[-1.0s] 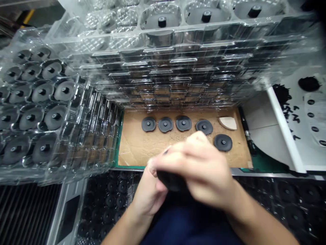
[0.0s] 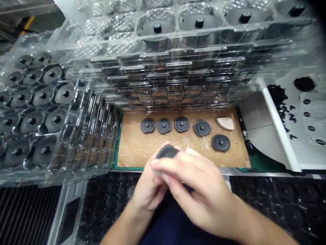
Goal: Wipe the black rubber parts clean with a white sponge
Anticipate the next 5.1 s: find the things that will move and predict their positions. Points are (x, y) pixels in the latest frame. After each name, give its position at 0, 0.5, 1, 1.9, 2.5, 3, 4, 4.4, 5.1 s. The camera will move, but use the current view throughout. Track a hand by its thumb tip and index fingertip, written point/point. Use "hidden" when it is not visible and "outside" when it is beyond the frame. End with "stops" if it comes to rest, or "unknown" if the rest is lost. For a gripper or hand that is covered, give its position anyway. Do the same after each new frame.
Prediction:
black oval rubber part: (167, 157) (167, 173) (179, 192) (175, 157) (172, 166) (167, 165) (159, 163) (159, 157) (159, 161)
white wedge sponge: (162, 174) (184, 142) (167, 172) (208, 148) (188, 166) (149, 172) (172, 148) (181, 150) (188, 151)
left hand: (170, 172)/(171, 148) (165, 182)/(169, 151) (167, 192)/(177, 155) (175, 168)/(171, 142) (173, 178)/(172, 149) unknown
right hand: (173, 171)/(158, 166) (189, 141)/(177, 138) (195, 181)/(173, 176) (205, 155)/(199, 139) (191, 169)/(178, 164) (172, 167)/(153, 167) (177, 149)/(166, 148) (179, 154)/(172, 147) (192, 155)/(183, 150)

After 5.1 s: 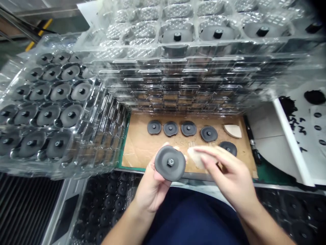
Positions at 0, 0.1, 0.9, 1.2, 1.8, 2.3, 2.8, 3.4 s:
black oval rubber part: (170, 163) (172, 165) (161, 174) (165, 178) (183, 216) hidden (164, 187) (198, 195)
white wedge sponge: (197, 157) (194, 152) (184, 156) (183, 160) (178, 181) (194, 170) (183, 158) (180, 158)
left hand: (170, 173)/(168, 147) (170, 173)/(169, 146) (151, 178)/(167, 152) (164, 187)/(169, 152) (175, 215)/(195, 183) (174, 213)/(197, 189) (158, 187)/(170, 156) (182, 186)/(184, 182)
right hand: (201, 160)/(192, 155) (195, 151)/(188, 146) (185, 162)/(179, 156) (181, 160)/(175, 152) (200, 185)/(171, 192) (207, 183)/(186, 190) (188, 166)/(179, 158) (200, 186)/(188, 186)

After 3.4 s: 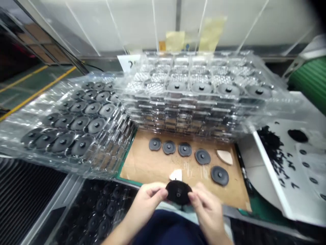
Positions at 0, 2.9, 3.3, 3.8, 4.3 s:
black oval rubber part: (178, 193) (156, 86) stops
black oval rubber part: hidden (164, 222) (151, 170) (155, 160) (158, 162)
white wedge sponge: (176, 176) (176, 176) (174, 176) (185, 181) (185, 174)
right hand: (186, 198)/(177, 199) (164, 223)/(159, 199) (171, 178)/(171, 170) (184, 174)/(179, 176) (180, 172)/(183, 167)

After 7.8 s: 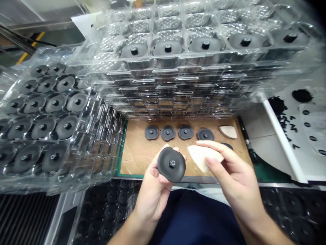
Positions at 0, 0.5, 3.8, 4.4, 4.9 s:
black oval rubber part: (171, 165) (166, 171) (168, 183) (178, 183) (173, 178)
white wedge sponge: (203, 157) (165, 186) (179, 151) (183, 165) (173, 166)
left hand: (172, 170)/(167, 145) (172, 178)/(169, 154) (162, 194)/(170, 165) (167, 182)/(183, 164) unknown
right hand: (199, 158)/(193, 148) (177, 180)/(162, 173) (186, 153)/(171, 154) (197, 171)/(182, 165) (174, 167)/(161, 169)

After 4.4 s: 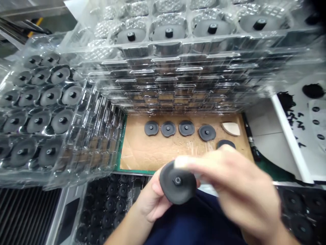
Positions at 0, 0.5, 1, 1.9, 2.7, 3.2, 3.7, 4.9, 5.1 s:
black oval rubber part: (178, 182) (172, 176) (167, 170) (165, 156) (183, 151) (182, 146) (170, 160) (163, 166) (170, 165)
white wedge sponge: (183, 163) (173, 164) (166, 165) (152, 168) (217, 148) (187, 133) hidden (194, 168) (200, 161)
right hand: (198, 171)/(182, 163) (174, 165)/(160, 167) (173, 157)/(157, 163) (166, 170)/(154, 165) (218, 145)/(211, 140) (191, 131)/(176, 138) (172, 151)/(158, 152) (197, 165)/(192, 161) (198, 161)/(193, 153)

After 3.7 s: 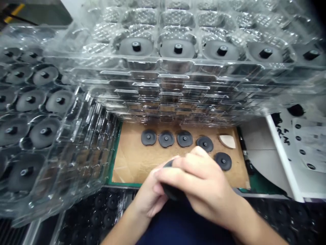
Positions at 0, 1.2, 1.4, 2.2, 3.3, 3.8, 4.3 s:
black oval rubber part: (173, 182) (166, 190) (174, 189) (190, 194) (172, 185) (190, 202) (188, 216)
white wedge sponge: hidden (193, 184) (202, 180) (207, 196) (180, 211) (205, 199) (174, 198)
left hand: (171, 175)/(175, 159) (153, 199)/(162, 169) (169, 198)/(172, 170) (189, 208)/(185, 165) (179, 204)/(172, 161) (189, 220)/(189, 174) (190, 217)/(192, 184)
right hand: (180, 179)/(163, 178) (197, 182)/(191, 176) (200, 180)/(193, 170) (219, 200)/(203, 195) (177, 207)/(161, 200) (214, 204)/(198, 193) (195, 205)/(170, 198)

